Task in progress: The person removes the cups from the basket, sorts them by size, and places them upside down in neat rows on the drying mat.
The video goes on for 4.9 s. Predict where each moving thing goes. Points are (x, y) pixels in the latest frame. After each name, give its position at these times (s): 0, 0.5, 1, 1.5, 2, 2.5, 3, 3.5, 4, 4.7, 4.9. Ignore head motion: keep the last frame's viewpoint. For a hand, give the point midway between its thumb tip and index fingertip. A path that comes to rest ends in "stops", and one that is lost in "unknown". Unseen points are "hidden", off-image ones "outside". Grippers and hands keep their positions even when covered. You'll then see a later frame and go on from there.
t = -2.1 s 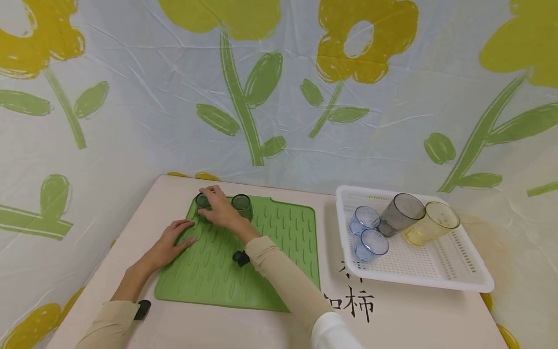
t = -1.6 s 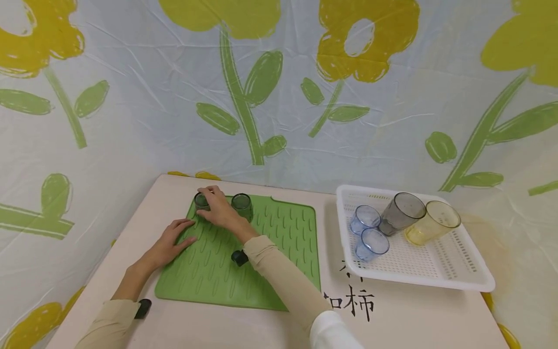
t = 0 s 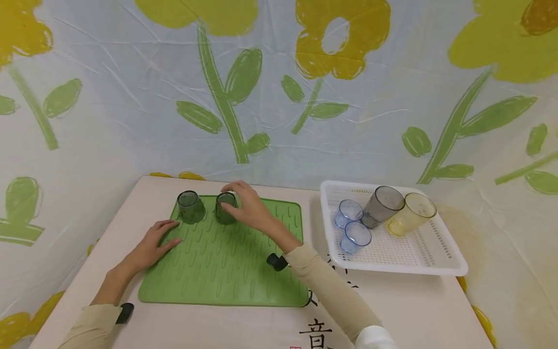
small blue glass: (356, 238) (356, 238) (356, 238) (356, 238) (356, 238) (356, 238) (354, 237) (355, 236) (362, 232) (357, 222) (352, 219)
right hand: (221, 199) (245, 201) (276, 203) (304, 208) (331, 215) (354, 225) (356, 234) (354, 240) (360, 231) (353, 218) (349, 217)

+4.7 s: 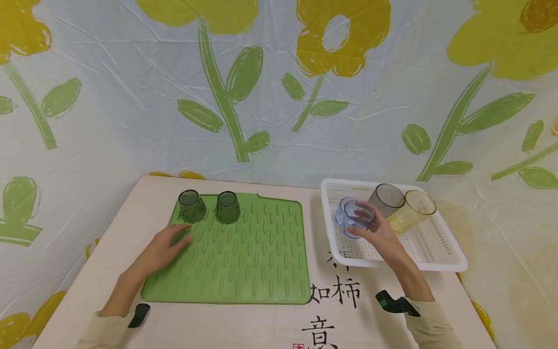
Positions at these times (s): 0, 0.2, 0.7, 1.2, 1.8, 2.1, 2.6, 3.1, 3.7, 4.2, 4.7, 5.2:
small blue glass: (358, 219) (354, 216) (340, 209) (320, 207) (298, 209) (287, 211) (271, 214) (268, 217) (266, 217) (268, 218) (267, 214) (266, 210)
left hand: (190, 233) (196, 231) (213, 227) (230, 220) (250, 215) (260, 209) (269, 204) (275, 210) (273, 212) (267, 214) (262, 219) (255, 218)
right hand: (354, 216) (350, 214) (336, 210) (317, 207) (295, 210) (285, 211) (271, 215) (266, 222) (271, 220) (276, 213) (269, 204) (263, 205)

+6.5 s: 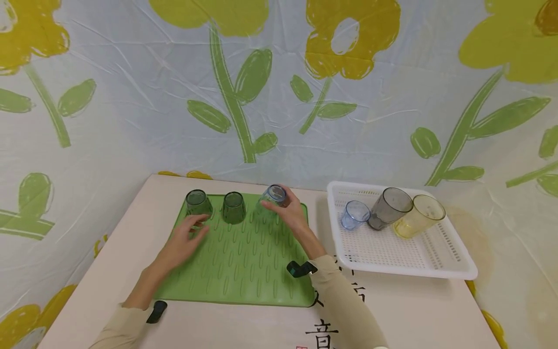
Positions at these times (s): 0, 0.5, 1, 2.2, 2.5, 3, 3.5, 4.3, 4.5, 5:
small blue glass: (272, 201) (270, 204) (266, 206) (261, 208) stops
left hand: (209, 224) (195, 227) (188, 228) (183, 232) stops
right hand: (269, 194) (267, 197) (262, 200) (257, 205) (260, 205) (270, 202) (278, 199) (312, 187) (322, 187) (345, 190)

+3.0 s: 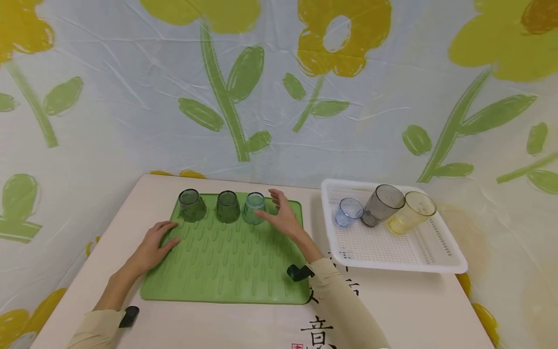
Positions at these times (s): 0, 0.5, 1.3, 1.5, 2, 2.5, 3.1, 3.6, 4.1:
right hand: (264, 201) (272, 198) (306, 186) (316, 185) (338, 188) (343, 199) (346, 211) stops

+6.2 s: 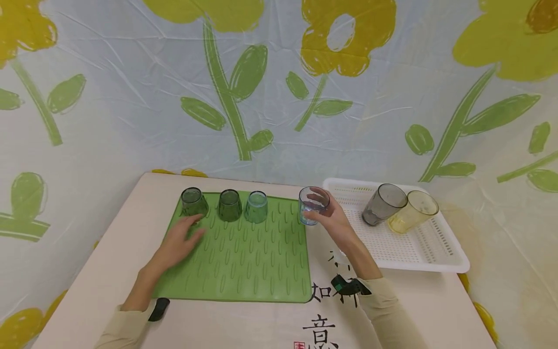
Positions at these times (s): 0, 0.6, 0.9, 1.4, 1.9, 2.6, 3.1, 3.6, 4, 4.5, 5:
small blue glass: (313, 206) (294, 208) (286, 212) (273, 219) (263, 222) (262, 224) (260, 224) (265, 222) (269, 222) (276, 220) (283, 216)
left hand: (202, 223) (223, 217) (235, 215) (252, 213) (266, 213) (269, 217) (263, 215) (259, 224) (261, 230) (253, 228) (231, 226)
right hand: (310, 201) (290, 205) (282, 209) (270, 216) (263, 221) (260, 228) (267, 226) (273, 218) (270, 215) (274, 215) (281, 209)

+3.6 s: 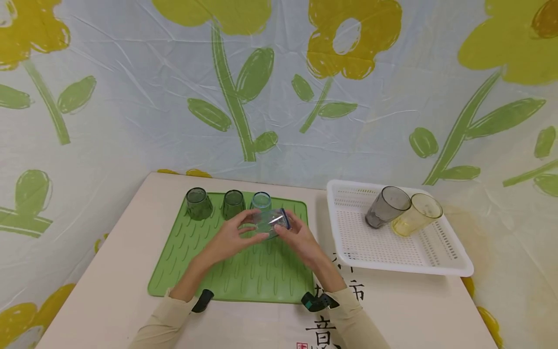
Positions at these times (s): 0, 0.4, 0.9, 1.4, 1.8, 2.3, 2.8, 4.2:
small blue glass: (269, 222) (274, 222) (280, 221) (288, 216) (292, 212) (293, 211) (290, 211) (287, 210)
left hand: (264, 224) (266, 230) (258, 228) (235, 225) (218, 226) (201, 226) (189, 225) (184, 227)
right hand: (278, 218) (275, 216) (278, 216) (285, 210) (292, 205) stops

